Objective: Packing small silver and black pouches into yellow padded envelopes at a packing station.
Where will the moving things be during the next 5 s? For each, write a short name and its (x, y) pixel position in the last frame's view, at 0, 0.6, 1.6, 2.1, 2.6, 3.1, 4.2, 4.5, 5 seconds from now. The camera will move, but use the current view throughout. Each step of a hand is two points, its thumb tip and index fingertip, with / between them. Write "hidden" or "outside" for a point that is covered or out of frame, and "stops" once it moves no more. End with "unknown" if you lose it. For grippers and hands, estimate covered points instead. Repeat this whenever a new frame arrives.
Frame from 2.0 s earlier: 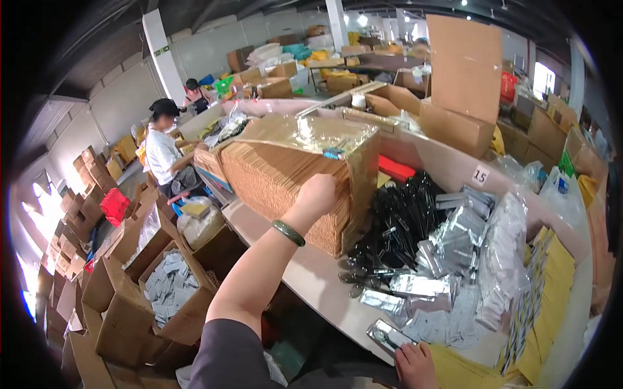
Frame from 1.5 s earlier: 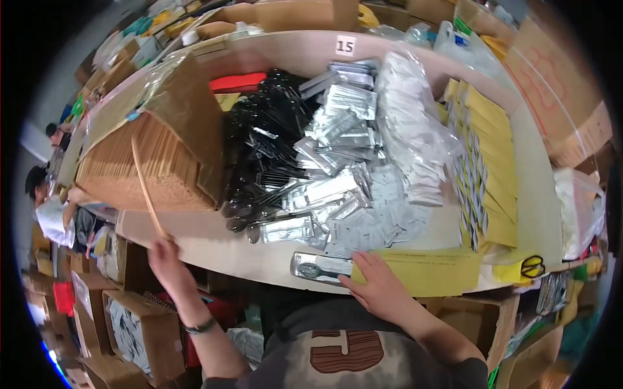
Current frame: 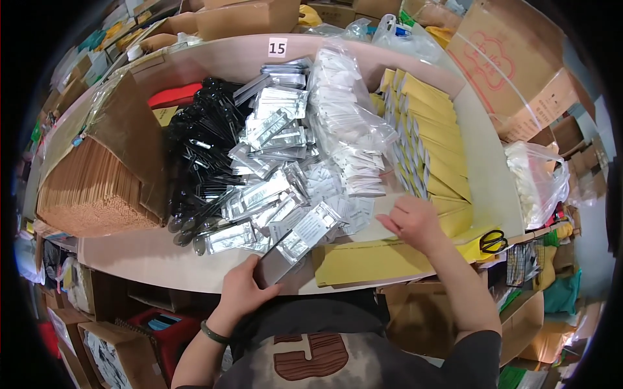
metal packing scoop: (295, 245) (304, 256) (285, 266) (280, 292) (281, 283) (252, 273) (279, 252) (314, 253) (358, 295)
yellow envelope with black print: hidden (455, 237) (412, 236) (384, 251) (367, 257) (359, 260) (383, 190) stops
yellow paper envelope: hidden hidden hidden hidden hidden hidden (378, 259) (399, 253) (380, 252)
left hand: (281, 290)/(261, 271) (282, 292)/(266, 272) (264, 302)/(248, 280) (254, 325)/(241, 300) (258, 304)/(256, 277) (300, 288)/(293, 264) (280, 290)/(270, 279) (314, 293)/(305, 275) (328, 319)/(325, 297)
right hand: (382, 222)/(399, 221) (425, 243)/(428, 243) (384, 252)/(380, 233) (356, 268)/(360, 264) (333, 288)/(328, 280) (313, 290)/(310, 272) (347, 279)/(359, 279) (335, 255)/(347, 250) (338, 279)/(334, 266)

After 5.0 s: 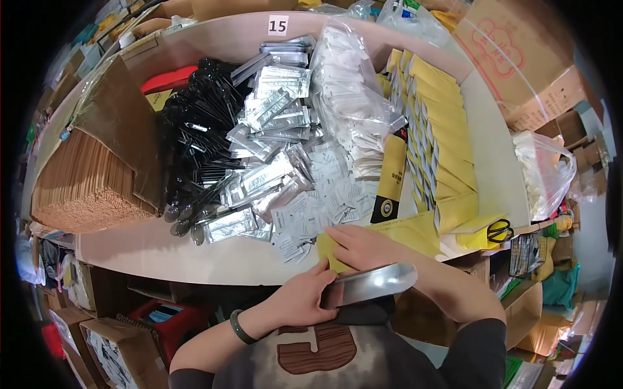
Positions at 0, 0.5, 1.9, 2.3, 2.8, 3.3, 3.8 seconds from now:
metal packing scoop: (368, 285) (289, 253) (247, 257) stops
yellow envelope with black print: (391, 175) (391, 175) (440, 94) (458, 154) stops
yellow paper envelope: (389, 238) (382, 250) (355, 251) stops
black plastic spoon: hidden hidden hidden hidden hidden (199, 186) (198, 173)
small white sachets: hidden hidden hidden hidden hidden (326, 215) (302, 193)
left hand: (336, 309)/(333, 286) (275, 281)/(262, 256) (344, 265)/(341, 235) (324, 277)/(328, 234) (272, 236)/(269, 209) (204, 209)/(203, 193) (205, 192)/(202, 185)
right hand: (345, 266)/(341, 252) (321, 255)/(337, 256) (448, 126)/(452, 112) (382, 190)/(380, 176) (382, 183)/(381, 175) (332, 227)/(334, 222) (307, 184)/(310, 178)

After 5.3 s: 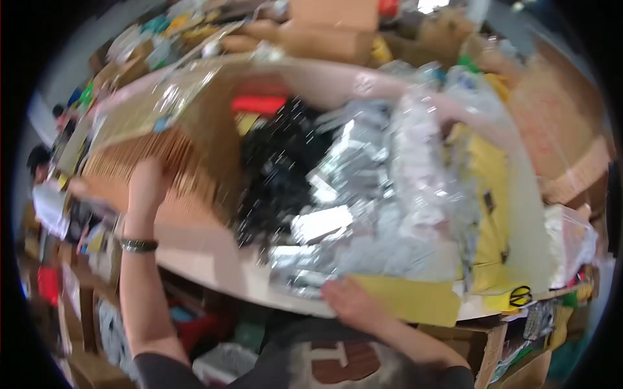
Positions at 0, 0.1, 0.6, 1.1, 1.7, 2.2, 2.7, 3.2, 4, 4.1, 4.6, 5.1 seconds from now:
metal packing scoop: (304, 286) (304, 286) (304, 286) (304, 286) (295, 280) (322, 281) (344, 265) (314, 302) (305, 296) stops
yellow paper envelope: (404, 298) (404, 298) (404, 298) (404, 298) (399, 298) (488, 258) (482, 272) (482, 272) (482, 272) (482, 272) hidden hidden
small white sachets: hidden hidden hidden hidden hidden hidden hidden hidden (344, 250) (346, 254) (346, 225) (346, 227)
left hand: (163, 173)/(156, 173) (172, 172)/(168, 176) (159, 161)/(159, 161) (248, 281)/(246, 278) (339, 300)/(332, 279) (315, 320)/(308, 303) (336, 295)/(327, 286) (303, 315)/(310, 285) (283, 282)/(283, 268) (271, 284)/(270, 270) (263, 244)/(260, 234) (266, 247)/(262, 238)
right hand: (335, 308)/(323, 293) (327, 306)/(316, 291) (325, 307)/(314, 295) (344, 308)/(329, 295) (338, 311)/(336, 290) (432, 266)/(441, 249) (355, 301)/(368, 301) (329, 302)/(337, 302) (352, 259)/(352, 255) (360, 258)/(360, 255) (350, 225)/(348, 219) (348, 229)/(349, 224)

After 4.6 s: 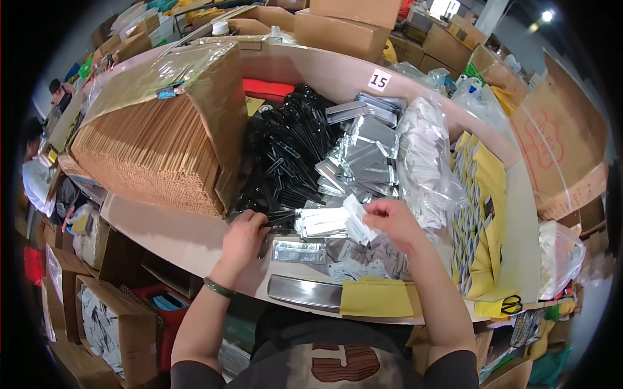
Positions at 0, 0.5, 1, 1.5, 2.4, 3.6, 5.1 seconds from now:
metal packing scoop: (308, 293) (308, 293) (308, 293) (308, 293) (308, 293) (326, 260) (312, 287)
yellow paper envelope: (394, 299) (394, 299) (394, 299) (394, 299) (394, 299) (500, 263) (490, 273)
black plastic spoon: (276, 220) (279, 222) (273, 224) (285, 283) (304, 296) hidden hidden
small white sachets: (358, 220) (357, 222) (312, 264) (323, 292) (322, 289) hidden hidden
left hand: (266, 232)/(264, 220) (269, 234)/(265, 224) (248, 230)/(244, 229) (298, 307)/(313, 296) (159, 236)/(162, 238) (301, 296)/(293, 277) (288, 285)/(286, 261)
right hand: (363, 220)/(360, 214) (360, 225)/(361, 219) (324, 256)/(326, 248) (333, 318)/(321, 306) (344, 315)/(332, 300) (455, 255)/(462, 244) (417, 241)/(415, 235)

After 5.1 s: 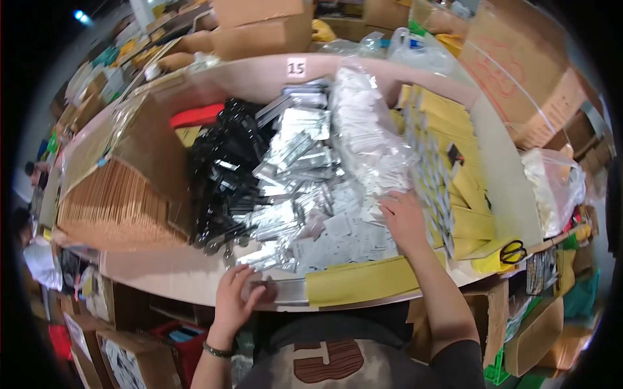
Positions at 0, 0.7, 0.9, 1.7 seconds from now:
black plastic spoon: hidden (234, 233) (239, 238) (228, 259)
small white sachets: (378, 210) (337, 230) (339, 213) (286, 222)
left hand: (260, 291)/(251, 270) (226, 252)/(224, 237) (226, 251)/(226, 242) (228, 276)/(223, 268)
right hand: (379, 215)/(376, 209) (346, 239)/(344, 233) (344, 219)/(340, 210) (293, 228)/(294, 224)

